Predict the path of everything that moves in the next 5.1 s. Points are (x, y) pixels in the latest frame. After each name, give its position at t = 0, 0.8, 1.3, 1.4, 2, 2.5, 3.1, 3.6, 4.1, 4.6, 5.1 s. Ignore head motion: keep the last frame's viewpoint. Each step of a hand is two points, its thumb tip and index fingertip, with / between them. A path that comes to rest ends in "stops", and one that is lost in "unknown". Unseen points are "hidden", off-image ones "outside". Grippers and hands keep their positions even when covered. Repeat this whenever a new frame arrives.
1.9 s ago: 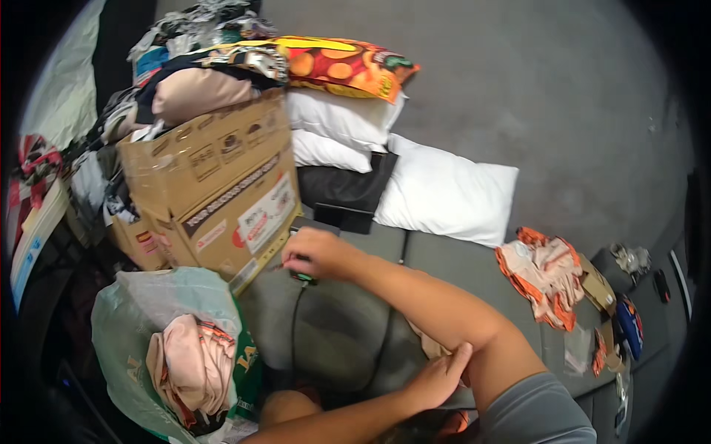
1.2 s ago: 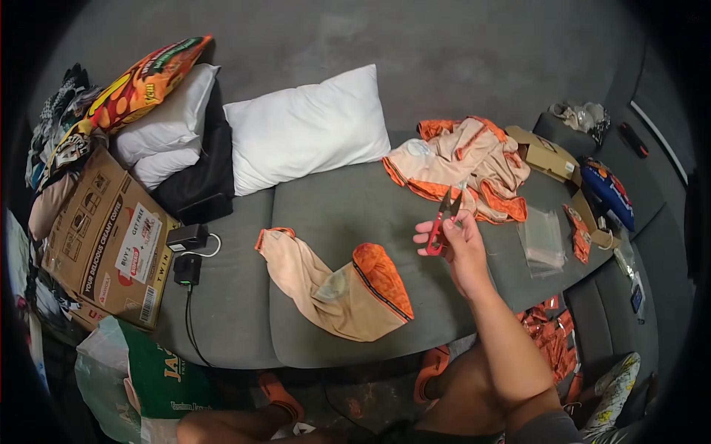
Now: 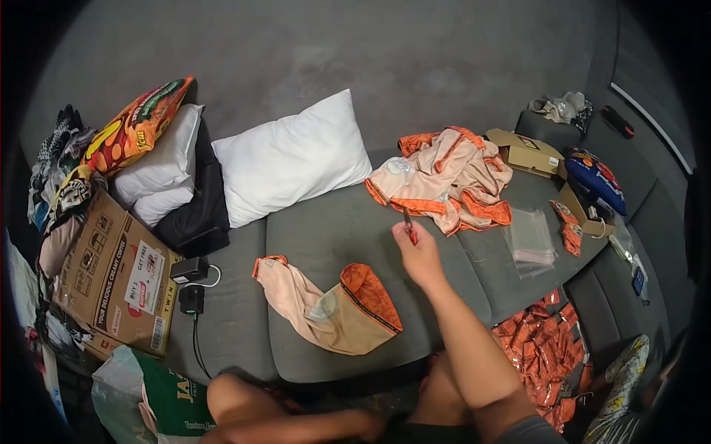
red-handled thread snips: (409, 225) (380, 210) (412, 219) (403, 220) (467, 230) (417, 234) (398, 236) (369, 273) (406, 226) (372, 255) (378, 244)
peach cloth with orange trim: (333, 311) (321, 264) (321, 262) (320, 263) (288, 280) (288, 280) (325, 267) (331, 262) (329, 270) (320, 271) (326, 275)
left hand: (378, 441)/(377, 423) (284, 242)/(284, 240) (260, 244)/(277, 239) (265, 244)/(284, 242) (430, 314)/(455, 322) (347, 291)/(354, 290) (269, 258)/(273, 258) (253, 248)/(257, 243) (251, 248)/(251, 238) (271, 260)/(279, 234) (262, 256)/(268, 243)
right hand: (396, 228)/(395, 234) (373, 224)/(380, 221) (382, 235)/(402, 234) (374, 237)/(394, 237) (514, 180)/(476, 219) (429, 205)/(420, 231) (389, 244)/(401, 242) (367, 276)/(374, 269) (392, 235)/(402, 237) (355, 264)/(366, 263) (360, 259)/(374, 260)

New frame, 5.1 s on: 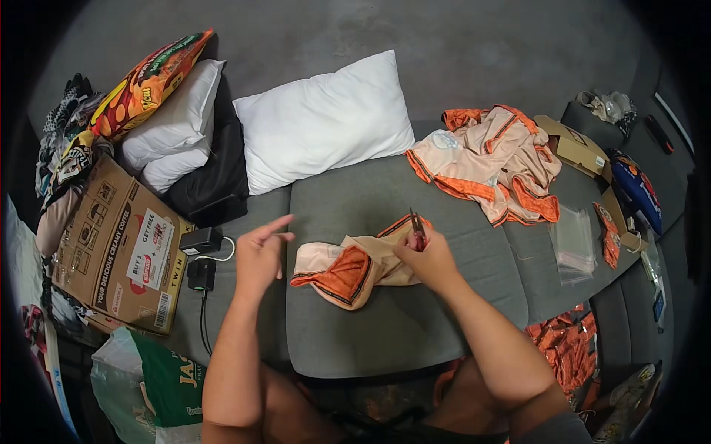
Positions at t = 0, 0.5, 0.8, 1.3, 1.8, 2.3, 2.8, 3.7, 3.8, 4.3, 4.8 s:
red-handled thread snips: (418, 230) (433, 223) (398, 250) (415, 218) hidden hidden hidden hidden hidden hidden (503, 219)
peach cloth with orange trim: (358, 265) (360, 267) (355, 268) (357, 269) (394, 246) (535, 111) hidden hidden hidden hidden hidden
peach cloth with orange trim: hidden hidden hidden hidden hidden hidden hidden (167, 381) (156, 374) hidden (241, 153)
left hand: (280, 235)/(287, 218) (297, 269)/(297, 261) (305, 272)/(301, 260) (305, 283)/(306, 263) (377, 255)/(368, 240) (490, 132)/(476, 108) (112, 339)/(114, 334) (153, 359)/(149, 360) (132, 346)/(130, 348) unknown
right hand: (396, 246)/(411, 249) (416, 236)/(432, 240) (386, 256)/(405, 256) (418, 219)/(407, 233) (486, 179)/(469, 188) (530, 191)/(511, 187) (518, 186)/(502, 183) (501, 200)/(486, 195) (511, 201)/(496, 195) (506, 198)/(489, 194) (523, 198)/(498, 197)

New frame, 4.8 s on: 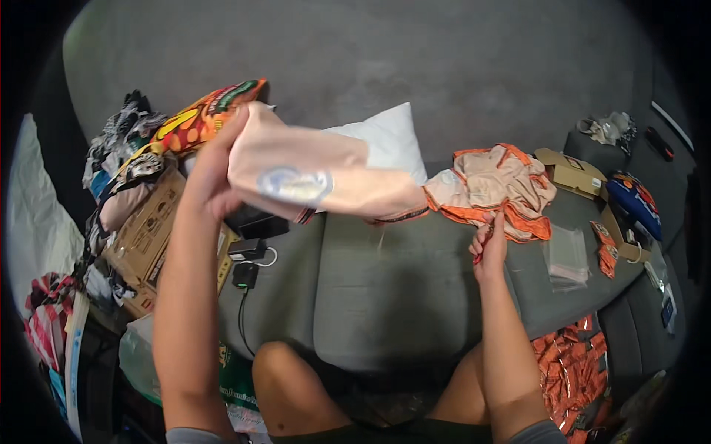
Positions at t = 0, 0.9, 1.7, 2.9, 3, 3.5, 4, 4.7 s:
red-handled thread snips: (489, 232) (479, 231) (450, 224) (383, 263) (376, 263) (373, 270) stops
peach cloth with orange trim: (311, 172) (361, 298) (342, 273) (342, 281) (341, 282) stops
left hand: (244, 109)/(271, 117) (319, 291)/(312, 280) (419, 267)/(420, 255) (356, 254)/(356, 251) (356, 254)/(357, 251) (364, 259)/(363, 256) stops
right hand: (503, 213)/(485, 215) (493, 202)/(477, 207) (439, 218)/(440, 219) (376, 270)/(384, 259) (373, 272)/(380, 259) (365, 276)/(380, 272) (369, 274)/(385, 271) (371, 274)/(383, 271)

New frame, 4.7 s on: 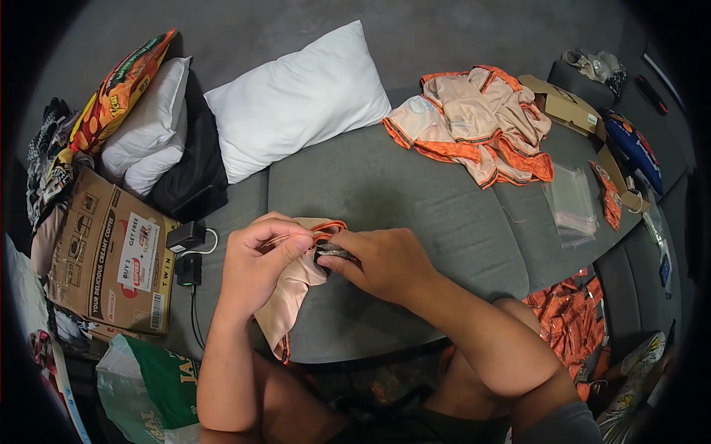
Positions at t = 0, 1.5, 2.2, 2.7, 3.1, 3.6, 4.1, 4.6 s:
red-handled thread snips: (334, 252) (337, 252) (415, 185) (418, 178) (400, 193) (378, 237) (410, 221) (416, 221)
peach cloth with orange trim: (288, 291) (294, 291) (308, 262) (308, 262) (291, 266) (268, 265) (298, 294) (302, 294)
left hand: (308, 241)/(308, 238) (320, 252)/(319, 249) (375, 393)/(375, 393) (359, 288)/(373, 274) (329, 251)/(331, 237) (319, 266)/(331, 251) (334, 272)/(337, 266) (330, 276)/(314, 272)
right hand: (327, 262)/(346, 250) (327, 263)/(340, 249) (394, 186)/(405, 188) (401, 180)/(411, 189) (383, 195)/(388, 197) (349, 256)/(349, 246) (382, 238)/(382, 237) (383, 231)/(379, 230)

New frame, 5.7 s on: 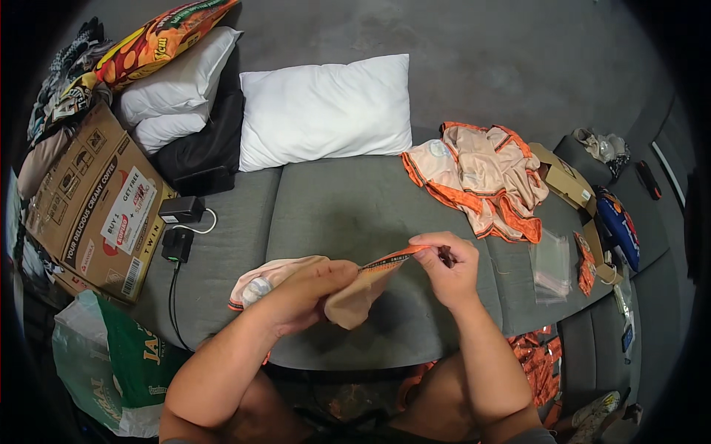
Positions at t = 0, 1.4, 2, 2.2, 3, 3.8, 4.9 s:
red-handled thread snips: (446, 256) (390, 275) (390, 273) (389, 274) (391, 277) (395, 274) (402, 277)
peach cloth with orange trim: (339, 294) (321, 298) (321, 297) (323, 297) (325, 299) stops
left hand: (359, 270)/(368, 281) (340, 258)/(356, 258) (339, 256)/(354, 261) (339, 255)/(354, 260) (343, 257)/(358, 263) (344, 259)/(358, 261) (348, 270)/(360, 269)
right hand: (413, 248)/(410, 239) (372, 285)/(377, 256) (372, 281)/(377, 256) (371, 279)/(378, 260) (374, 281)/(380, 262) stops

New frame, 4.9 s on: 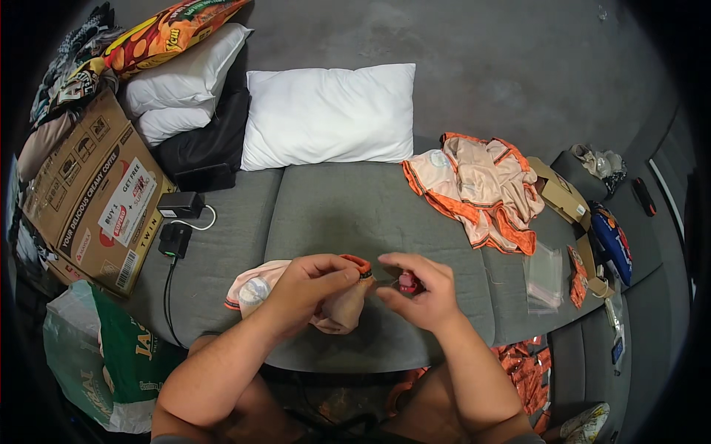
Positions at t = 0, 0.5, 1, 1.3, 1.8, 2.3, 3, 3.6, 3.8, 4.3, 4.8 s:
red-handled thread snips: (403, 282) (460, 255) (470, 242) (468, 240) (417, 274) (367, 270) (464, 220) (385, 263) (373, 264) (388, 265) (366, 269)
peach cloth with orange trim: (333, 304) (342, 283) (333, 273) (330, 271) (318, 297) (312, 296) (321, 98) (306, 254) (308, 258) (313, 257) (313, 251)
left hand: (352, 273)/(362, 273) (316, 285)/(326, 274) (280, 234)/(291, 217) (281, 234)/(293, 216) (294, 286)/(299, 280) (296, 277)/(286, 272) outside (279, 323)/(269, 316) (281, 336)/(272, 326) (295, 311)/(289, 311) (284, 284)/(290, 287)
right hand: (379, 286)/(386, 263) (430, 256)/(439, 252) (443, 242)/(453, 238) (442, 238)/(454, 237) (408, 288)/(407, 273) (363, 273)/(372, 262) (453, 213)/(453, 217) (376, 276)/(384, 266) (373, 275)/(378, 265) (380, 282)/(386, 270) (367, 284)/(372, 267)

